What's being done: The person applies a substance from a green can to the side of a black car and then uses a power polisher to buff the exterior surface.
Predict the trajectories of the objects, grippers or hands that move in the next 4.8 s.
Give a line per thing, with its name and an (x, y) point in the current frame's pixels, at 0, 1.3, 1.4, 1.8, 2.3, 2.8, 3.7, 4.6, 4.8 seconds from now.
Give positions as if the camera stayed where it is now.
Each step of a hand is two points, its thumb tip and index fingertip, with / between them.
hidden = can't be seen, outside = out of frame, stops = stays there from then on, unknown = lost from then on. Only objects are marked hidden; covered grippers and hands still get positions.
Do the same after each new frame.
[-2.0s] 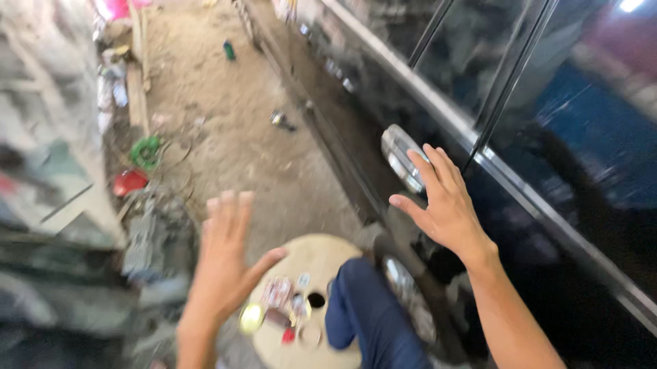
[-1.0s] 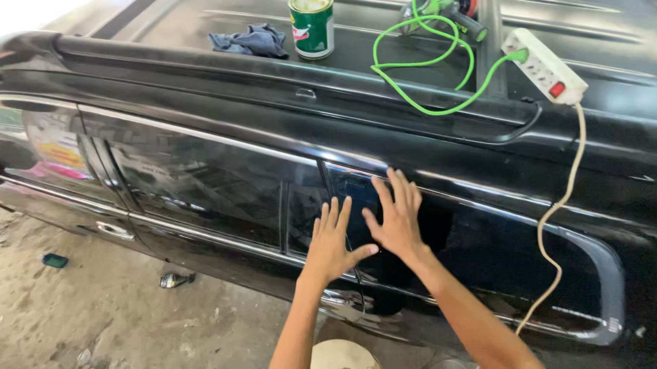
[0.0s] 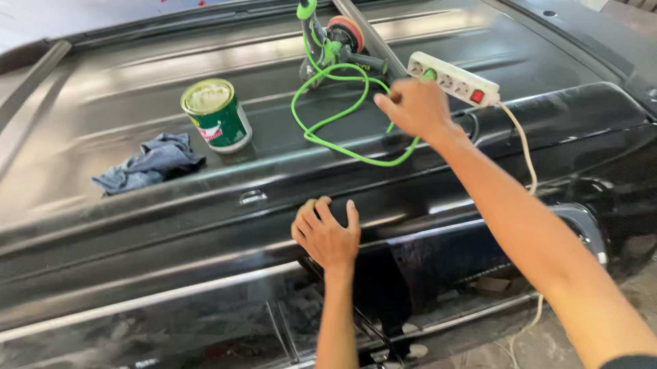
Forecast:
left hand: (351, 203)/(327, 199) (272, 178)/(264, 171) (249, 155)/(232, 139) (243, 158)/(217, 132) (255, 165)/(244, 149) (393, 208)/(404, 184) (267, 285)/(257, 263) (346, 287)/(328, 258) (351, 297)/(338, 266)
right hand: (377, 100)/(392, 104) (217, 138)/(244, 128) (216, 140)/(245, 128) (213, 143)/(243, 129) (295, 116)/(281, 111) (403, 269)/(414, 235) (301, 315)/(311, 257) (380, 277)/(411, 242) (382, 295)/(389, 255)

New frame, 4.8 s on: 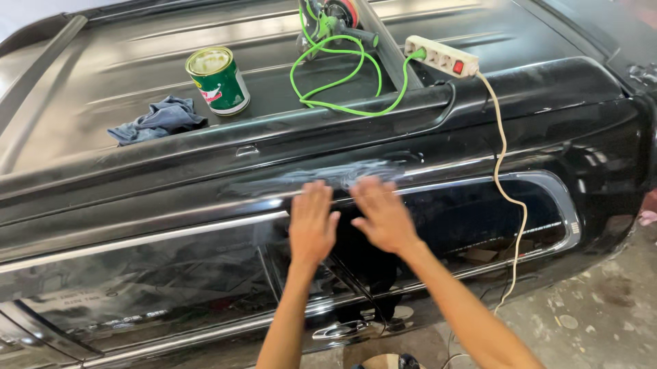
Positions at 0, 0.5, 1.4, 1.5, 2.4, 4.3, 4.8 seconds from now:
green power polisher: (324, 23) (324, 23) (324, 23) (324, 23) (324, 23) (324, 23) (322, 47)
left hand: (332, 213)/(320, 187) (290, 205)/(273, 183) (302, 236)/(290, 223) (307, 235)/(292, 221) (354, 229)/(328, 207) (344, 198)/(302, 189) (332, 182)/(290, 175)
right hand: (359, 215)/(364, 179) (357, 196)/(377, 158) (378, 206)/(393, 170) (411, 176)/(439, 148) (409, 178)/(456, 158) (301, 6)/outside (302, 45)/(311, 23)

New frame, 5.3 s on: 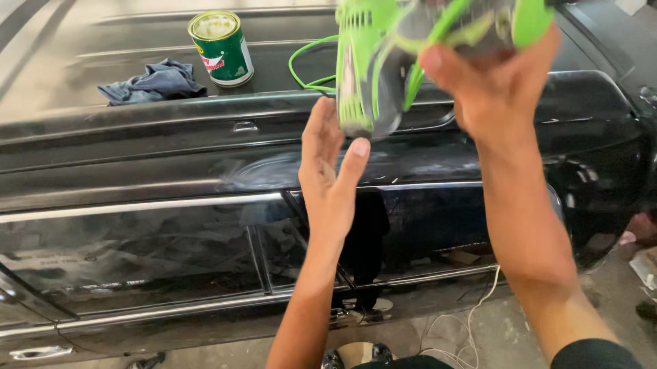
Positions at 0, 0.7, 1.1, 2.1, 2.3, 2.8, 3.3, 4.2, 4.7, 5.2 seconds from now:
green power polisher: (385, 46) (375, 319) (369, 327) (429, 290) (443, 304) (458, 337) (449, 268) (476, 253) (463, 279) (450, 291)
white power strip: (470, 65) (470, 65) (470, 65) (470, 65) (470, 65) (470, 65) (517, 77) (605, 63) (584, 58) (561, 53)
left hand: (361, 151)/(327, 109) (405, 356)/(393, 310) (395, 362)/(384, 310) (464, 315)/(443, 272) (465, 331)/(444, 284) (466, 351)/(441, 300) (481, 286)/(465, 249) (525, 244)/(503, 215) (492, 296)/(461, 254) (470, 316)/(440, 270)
right hand: (421, 53)/(449, 4) (372, 126)/(385, 98) (411, 63)/(418, 65) (572, 57)/(650, 17) (613, 175)/(655, 99) (500, 117)/(541, 79) (540, 89)/(550, 73) (629, 81)/(643, 68) (490, 266)/(472, 230) (463, 291)/(451, 233)

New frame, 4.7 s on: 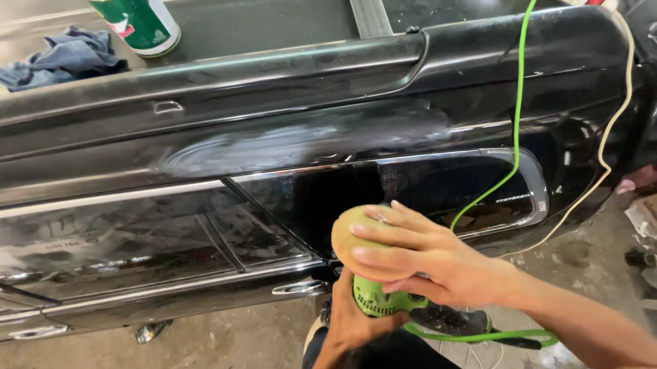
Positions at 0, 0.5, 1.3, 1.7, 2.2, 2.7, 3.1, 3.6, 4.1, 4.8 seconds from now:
green power polisher: (382, 292) (357, 311) (345, 283) (371, 265) (297, 257) (326, 267) (286, 248) (313, 207) (317, 201) (314, 178)
white power strip: (557, 3) outside stops
left hand: (404, 317)/(382, 262) (378, 338)/(357, 283) (311, 297)/(296, 272) (267, 291)/(244, 243) (267, 298)/(265, 287) (269, 327)/(276, 309) (248, 307)/(245, 302) (276, 244)/(260, 232) (283, 236)/(269, 215) (258, 214)/(250, 198)
right hand: (387, 297)/(361, 259) (364, 319)/(351, 253) (357, 288)/(358, 252) (368, 271)/(368, 254) (447, 296)/(442, 271) (381, 346)/(375, 287) (444, 296)/(467, 247) (303, 237)/(317, 218) (309, 225)/(319, 205) (337, 241)/(336, 214)

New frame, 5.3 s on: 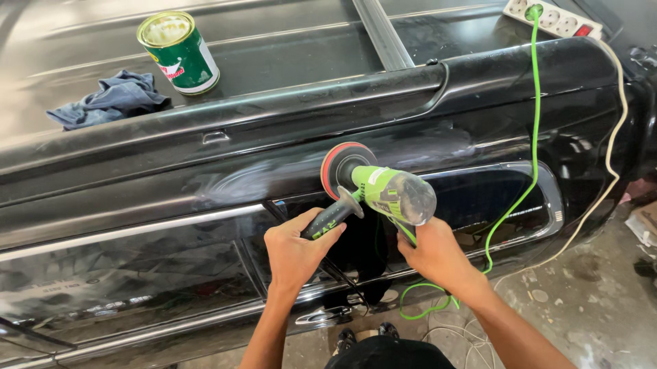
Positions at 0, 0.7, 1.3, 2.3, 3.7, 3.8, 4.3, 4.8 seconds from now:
green power polisher: (384, 190) (381, 199) (386, 199) (399, 199) (337, 205) (323, 206) (355, 214) (394, 210)
left hand: (340, 225)/(331, 210) (338, 234)/(329, 218) (342, 234)/(332, 218) (355, 231)/(344, 215) (300, 242)/(287, 226) (287, 247)/(276, 231) (318, 251)/(308, 235) (352, 240)/(341, 225)
right hand: (396, 240)/(394, 214) (379, 232)/(382, 213) (384, 228)/(389, 208) (410, 244)/(421, 216) (359, 256)/(365, 227) (348, 249)/(354, 219) (376, 259)/(384, 232) (408, 255)/(417, 234)

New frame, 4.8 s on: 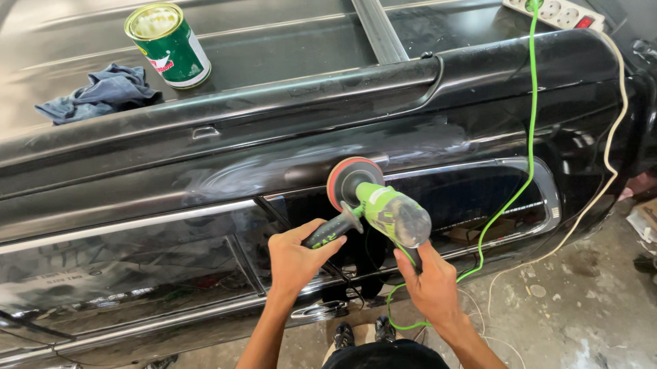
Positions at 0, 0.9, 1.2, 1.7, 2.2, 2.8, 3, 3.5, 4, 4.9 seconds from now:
green power polisher: (384, 207) (344, 199) (320, 203) (336, 203) (371, 198) (323, 202) (321, 200) (386, 198) (365, 191) (376, 190)
left hand: (341, 237)/(331, 222) (303, 227)/(291, 218) (283, 233)/(270, 224) (300, 234)/(288, 226) (330, 223)/(318, 217) (286, 233)/(275, 226) (285, 233)/(272, 224) (346, 222)/(333, 215) (326, 215)/(310, 205) (337, 216)/(325, 209)
right hand: (398, 252)/(407, 232) (358, 243)/(365, 222) (339, 246)/(348, 222) (354, 248)/(364, 221) (394, 262)/(394, 224) (348, 254)/(351, 221) (342, 244)/(350, 213) (400, 243)/(408, 223) (379, 235)/(388, 214) (393, 234)/(402, 210)

